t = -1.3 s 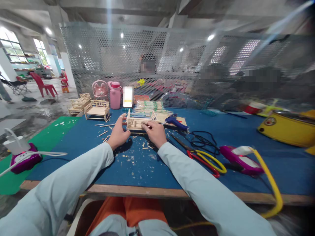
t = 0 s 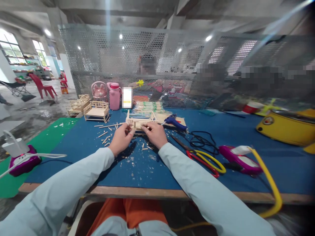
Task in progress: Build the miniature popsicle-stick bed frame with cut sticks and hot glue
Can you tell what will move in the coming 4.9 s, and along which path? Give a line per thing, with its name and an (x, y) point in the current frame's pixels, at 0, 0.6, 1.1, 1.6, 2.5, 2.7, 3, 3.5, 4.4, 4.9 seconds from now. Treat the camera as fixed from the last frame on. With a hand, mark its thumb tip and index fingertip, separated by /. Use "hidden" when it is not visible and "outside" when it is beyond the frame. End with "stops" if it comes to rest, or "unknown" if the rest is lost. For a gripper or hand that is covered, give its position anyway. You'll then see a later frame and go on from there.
blue hot glue gun: (174, 121) (173, 121) (173, 121) (169, 122) (156, 126) (157, 126) (157, 126) (157, 125) (158, 125) (189, 107)
short wooden stick: (134, 128) (137, 134) (142, 141) (121, 121) (124, 123) (124, 123) (125, 123) (125, 124) (125, 124) (124, 121)
left hand: (134, 130)/(134, 126) (136, 136)/(137, 139) (141, 142)/(142, 145) (122, 121)/(124, 125) (125, 124)/(127, 127) unknown
right hand: (142, 127)/(141, 128) (163, 117)/(162, 112) (173, 128)/(174, 122) unknown

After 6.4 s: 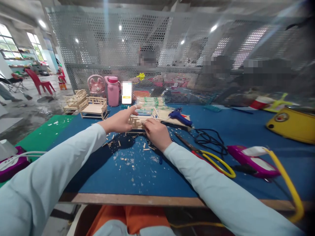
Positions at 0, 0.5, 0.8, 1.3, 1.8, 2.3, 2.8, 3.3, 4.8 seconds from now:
left hand: (129, 126)/(142, 109) (135, 127)/(142, 111) (137, 126)/(141, 109) (136, 126)/(137, 106) (135, 128)/(129, 107) (136, 132)/(128, 111) (136, 132)/(130, 112) (136, 131)/(130, 112) (135, 127)/(135, 120)

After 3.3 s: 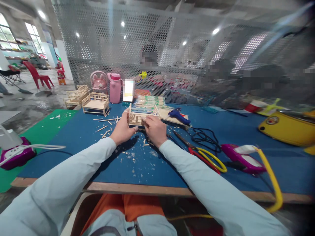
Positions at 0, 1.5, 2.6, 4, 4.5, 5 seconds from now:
left hand: (138, 127)/(132, 108) (136, 123)/(137, 117) (112, 102)/(112, 98) (119, 120)/(112, 127) (115, 124)/(117, 124) unknown

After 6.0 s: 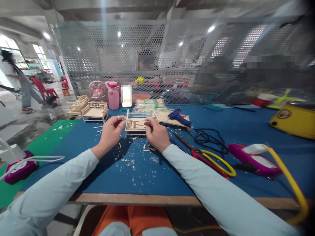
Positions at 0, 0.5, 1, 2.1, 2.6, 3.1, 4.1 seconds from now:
dark blue-handled cutting pliers: (160, 160) (160, 160) (160, 160) (160, 160) (160, 160) (163, 152) (169, 136)
short wooden stick: (125, 119) (139, 134) (146, 131) (140, 132) (140, 133) (140, 133) (153, 149)
left hand: (125, 121)/(126, 119) (137, 128)/(138, 116) (138, 129)/(144, 115) (137, 133)/(134, 140) (139, 134)/(136, 142) (137, 132)/(137, 140) (152, 151)/(150, 159)
right hand: (149, 127)/(144, 121) (140, 138)/(143, 144) (146, 133)/(146, 137) (142, 131)/(142, 135) (142, 130)/(141, 134) (144, 134)/(145, 137) (186, 141)/(187, 143)

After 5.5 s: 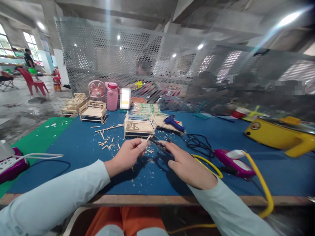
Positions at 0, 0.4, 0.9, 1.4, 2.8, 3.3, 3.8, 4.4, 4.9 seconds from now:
dark blue-handled cutting pliers: (160, 146) (159, 147) (160, 148) (152, 153) (167, 149) stops
red and yellow handled shears: (207, 165) (207, 165) (207, 165) (207, 165) (192, 158) (198, 163) (185, 167) (176, 167) (177, 168)
short wooden stick: (148, 139) (148, 142) (149, 142) (146, 146) (146, 142) (145, 143) (150, 145) (150, 147) (152, 148)
left hand: (150, 142)/(144, 153) (151, 144)/(144, 155) (152, 146)/(151, 154) (147, 143)/(140, 158) (152, 148)/(153, 147) (154, 148)/(150, 149) (153, 150)/(153, 156) (152, 150)/(144, 159) (152, 152)/(144, 161)
right hand: (172, 161)/(157, 142) (170, 161)/(156, 144) (169, 161)/(155, 147) (159, 159)/(152, 151) (184, 151)/(185, 150) (204, 170)/(194, 154) (173, 168)/(171, 162) (163, 166)/(162, 167) (163, 164)/(165, 172)

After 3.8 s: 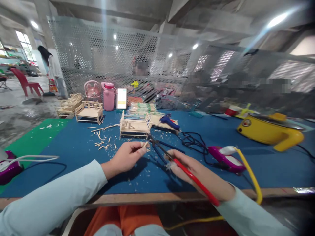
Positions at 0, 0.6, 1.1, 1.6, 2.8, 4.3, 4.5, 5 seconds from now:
red and yellow handled shears: (178, 164) (169, 165) (171, 166) (183, 151) (186, 149) stops
short wooden stick: (146, 144) (146, 146) (148, 147) (146, 150) (143, 128) (139, 126) stops
left hand: (148, 148)/(149, 154) (147, 148)/(140, 158) (147, 150)/(140, 160) (148, 151)/(137, 160) (135, 126)/(140, 113) (138, 127)/(143, 116) (138, 128)/(142, 116) (137, 125)/(141, 118)
right hand: (168, 166)/(166, 160) (158, 164)/(157, 165) (158, 162)/(160, 170) (184, 150)/(181, 146) (141, 132)/(140, 132) (138, 128)/(136, 128) stops

